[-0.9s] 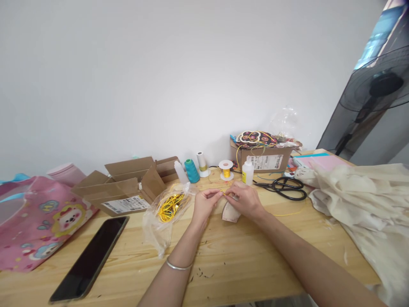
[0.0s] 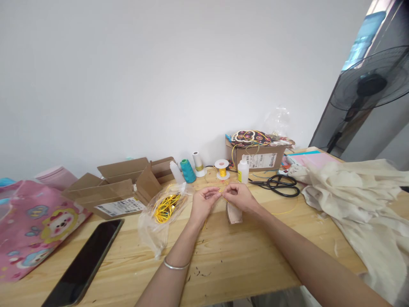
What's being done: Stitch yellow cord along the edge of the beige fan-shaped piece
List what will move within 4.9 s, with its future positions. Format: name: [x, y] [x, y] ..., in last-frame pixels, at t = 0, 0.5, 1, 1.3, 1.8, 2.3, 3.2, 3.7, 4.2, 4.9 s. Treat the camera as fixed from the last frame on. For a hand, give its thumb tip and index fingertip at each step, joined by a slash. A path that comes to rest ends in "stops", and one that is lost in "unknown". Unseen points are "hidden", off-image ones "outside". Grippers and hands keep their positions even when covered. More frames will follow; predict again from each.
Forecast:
beige fan-shaped fabric piece: [234, 211] [233, 209] [231, 209] [231, 209] [231, 209] [230, 209] [225, 210] stops
left hand: [223, 194]/[220, 189] [220, 193]/[219, 190] [219, 193]/[217, 189] [221, 194]/[219, 189] [219, 199]/[219, 199] [223, 198]/[222, 196] [221, 195]/[220, 193] stops
right hand: [224, 194]/[224, 196] [232, 186]/[233, 190] [268, 162]/[264, 182] [222, 195]/[221, 194] [225, 194]/[223, 198] [231, 184]/[228, 187] [220, 195]/[218, 193] [224, 191]/[224, 194] [224, 192]/[223, 195] [225, 189]/[225, 191]

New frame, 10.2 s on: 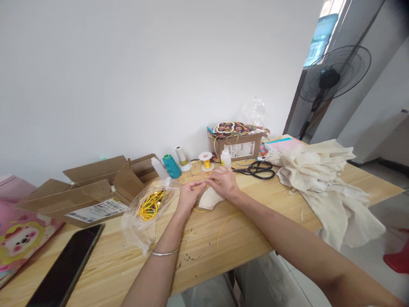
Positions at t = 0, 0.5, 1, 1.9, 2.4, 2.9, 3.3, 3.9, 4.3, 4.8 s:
right hand: [206, 180]/[207, 182] [207, 179]/[208, 181] [207, 180]/[209, 184] [206, 180]/[208, 184] [208, 179]/[208, 183] [207, 180]/[207, 183] [208, 179]/[208, 182] [208, 177]/[210, 183] [211, 172]/[207, 181] [213, 180]/[204, 180]

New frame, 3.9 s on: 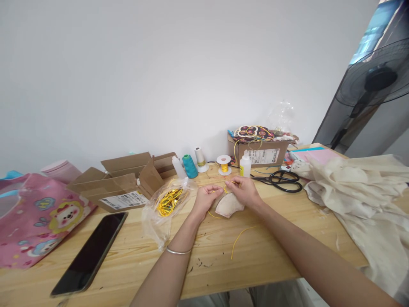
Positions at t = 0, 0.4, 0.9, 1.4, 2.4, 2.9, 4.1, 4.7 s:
right hand: [226, 181]/[228, 187] [231, 176]/[225, 185] [232, 185]/[221, 184] [228, 190]/[220, 188] [226, 189]/[224, 190] stops

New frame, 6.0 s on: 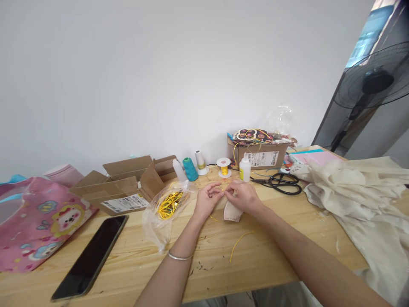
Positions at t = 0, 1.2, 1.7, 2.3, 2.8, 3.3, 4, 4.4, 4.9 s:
left hand: [226, 193]/[222, 184] [220, 191]/[218, 186] [221, 192]/[219, 185] [223, 191]/[222, 191] stops
right hand: [226, 191]/[226, 194] [249, 177]/[254, 186] [221, 189]/[224, 183] [223, 191]/[222, 196] [226, 186]/[225, 189] [231, 180]/[229, 183] [224, 189]/[222, 192] stops

